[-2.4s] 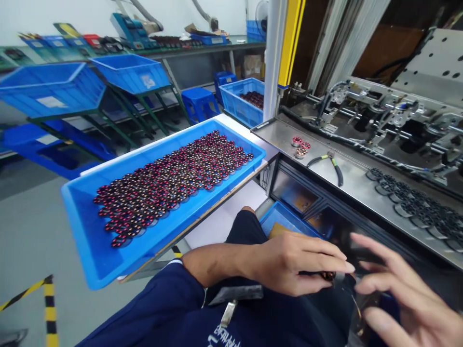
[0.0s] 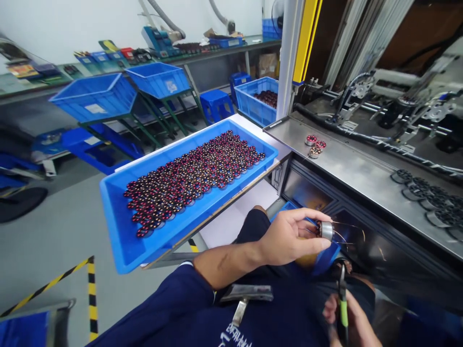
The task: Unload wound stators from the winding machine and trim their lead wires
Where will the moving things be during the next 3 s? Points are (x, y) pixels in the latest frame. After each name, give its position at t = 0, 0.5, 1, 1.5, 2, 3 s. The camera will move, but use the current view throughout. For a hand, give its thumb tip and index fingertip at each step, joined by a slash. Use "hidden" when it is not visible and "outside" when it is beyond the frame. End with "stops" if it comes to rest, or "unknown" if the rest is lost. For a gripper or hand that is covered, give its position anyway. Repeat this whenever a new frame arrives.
green and black wire cutters: hidden (333, 276) (335, 276) (335, 276) (342, 274) hidden
copper-wound stator: (325, 230) (323, 235) (326, 238) (326, 241) (331, 244) (332, 253)
left hand: (336, 249)/(333, 224) (332, 253)/(332, 228) (336, 259)/(335, 232) (332, 249)/(335, 240) (337, 257)/(340, 247) (335, 273)/(342, 245)

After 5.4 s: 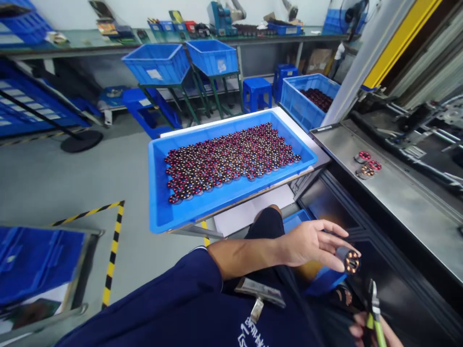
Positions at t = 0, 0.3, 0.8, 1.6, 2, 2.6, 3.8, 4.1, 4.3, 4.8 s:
copper-wound stator: (349, 259) (267, 212) (242, 177) hidden hidden hidden hidden hidden hidden hidden
red-wound stator: (362, 157) (362, 157) (362, 157) (362, 157) (373, 163) (401, 292) (402, 323) (394, 337) (401, 329) (397, 330)
left hand: (341, 275)/(344, 238) (271, 228)/(274, 193) (244, 187)/(247, 177) (368, 149)/(366, 143) (402, 154)/(400, 151) (401, 328)/outside outside outside/(462, 319) outside/(447, 307) outside/(443, 343)

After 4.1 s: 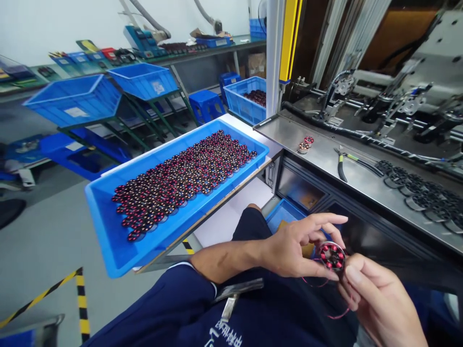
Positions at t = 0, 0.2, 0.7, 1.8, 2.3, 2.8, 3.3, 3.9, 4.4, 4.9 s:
left hand: (336, 296)/(348, 219) (339, 286)/(345, 217) (348, 284)/(350, 242) (341, 274)/(342, 245) (341, 279)/(350, 255) (340, 276)/(343, 243) (338, 276)/(347, 248) (332, 271)/(344, 246) (340, 295)/(346, 259) (348, 295)/(353, 251)
right hand: (344, 268)/(349, 296) (346, 279)/(350, 308) (337, 270)/(338, 282) (350, 259)/(347, 265) (349, 261)/(350, 266) (343, 270)/(347, 273) (349, 275)/(352, 280) (340, 274)/(342, 281) (340, 279)/(345, 272) (348, 280)/(343, 288)

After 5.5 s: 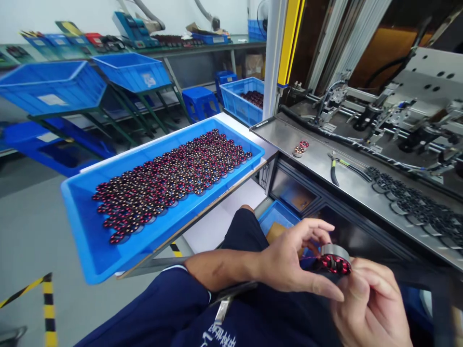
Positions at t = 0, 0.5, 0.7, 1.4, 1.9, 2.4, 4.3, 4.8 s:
red-wound stator: (335, 260) (340, 259) (344, 271) (350, 272) (354, 277) (355, 273) (347, 280) (352, 273)
left hand: (342, 311)/(335, 239) (325, 261)/(346, 259) (323, 266)/(332, 245) (333, 298)/(327, 245) (352, 280)/(354, 276) (355, 282)/(352, 265) (335, 239)/(361, 275) (337, 249)/(348, 233)
right hand: (347, 269)/(344, 272) (357, 269)/(356, 272) (359, 275)/(358, 278) (369, 279)/(365, 282) (366, 300)/(392, 284) (375, 292)/(369, 291) (376, 291)/(373, 288) unknown

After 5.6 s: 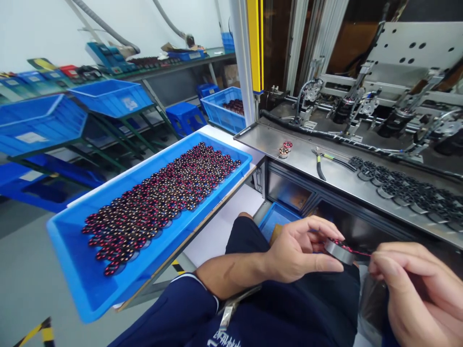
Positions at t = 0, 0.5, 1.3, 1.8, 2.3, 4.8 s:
green and black wire cutters: (323, 158) (323, 158) (323, 158) (323, 158) (323, 158) (348, 153)
red-wound stator: (339, 251) (333, 239) (343, 261) (331, 253) (331, 255) (277, 213)
left hand: (347, 285)/(334, 240) (337, 264)/(320, 232) (354, 307)/(349, 246) (341, 279)/(341, 244) (343, 287)/(339, 248) (282, 215)/(284, 205)
right hand: (375, 264)/(377, 274) (333, 258)/(326, 277) (336, 267)/(361, 253) (335, 272)/(343, 265) (355, 273)/(369, 275) (350, 158)/(351, 162)

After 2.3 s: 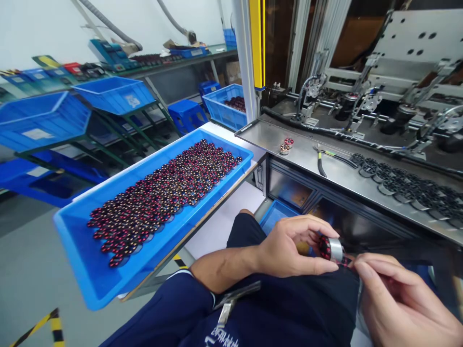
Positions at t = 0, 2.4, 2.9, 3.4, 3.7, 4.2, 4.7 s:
green and black wire cutters: (324, 155) (352, 149) (320, 255) (317, 254) (319, 256) (314, 256) (318, 255)
red-wound stator: (331, 249) (277, 207) (300, 215) (299, 220) (298, 221) (297, 225) (298, 230)
left hand: (341, 278)/(339, 241) (282, 209)/(284, 200) (307, 228)/(306, 208) (307, 236)/(307, 214) (306, 235)/(306, 215) (302, 233)/(305, 222) (304, 241)/(305, 227)
right hand: (354, 266)/(368, 268) (351, 154)/(352, 158) (312, 275)/(317, 244) (314, 274)/(315, 246) (315, 274)/(316, 246) (312, 273)/(313, 245) (313, 272)/(315, 242)

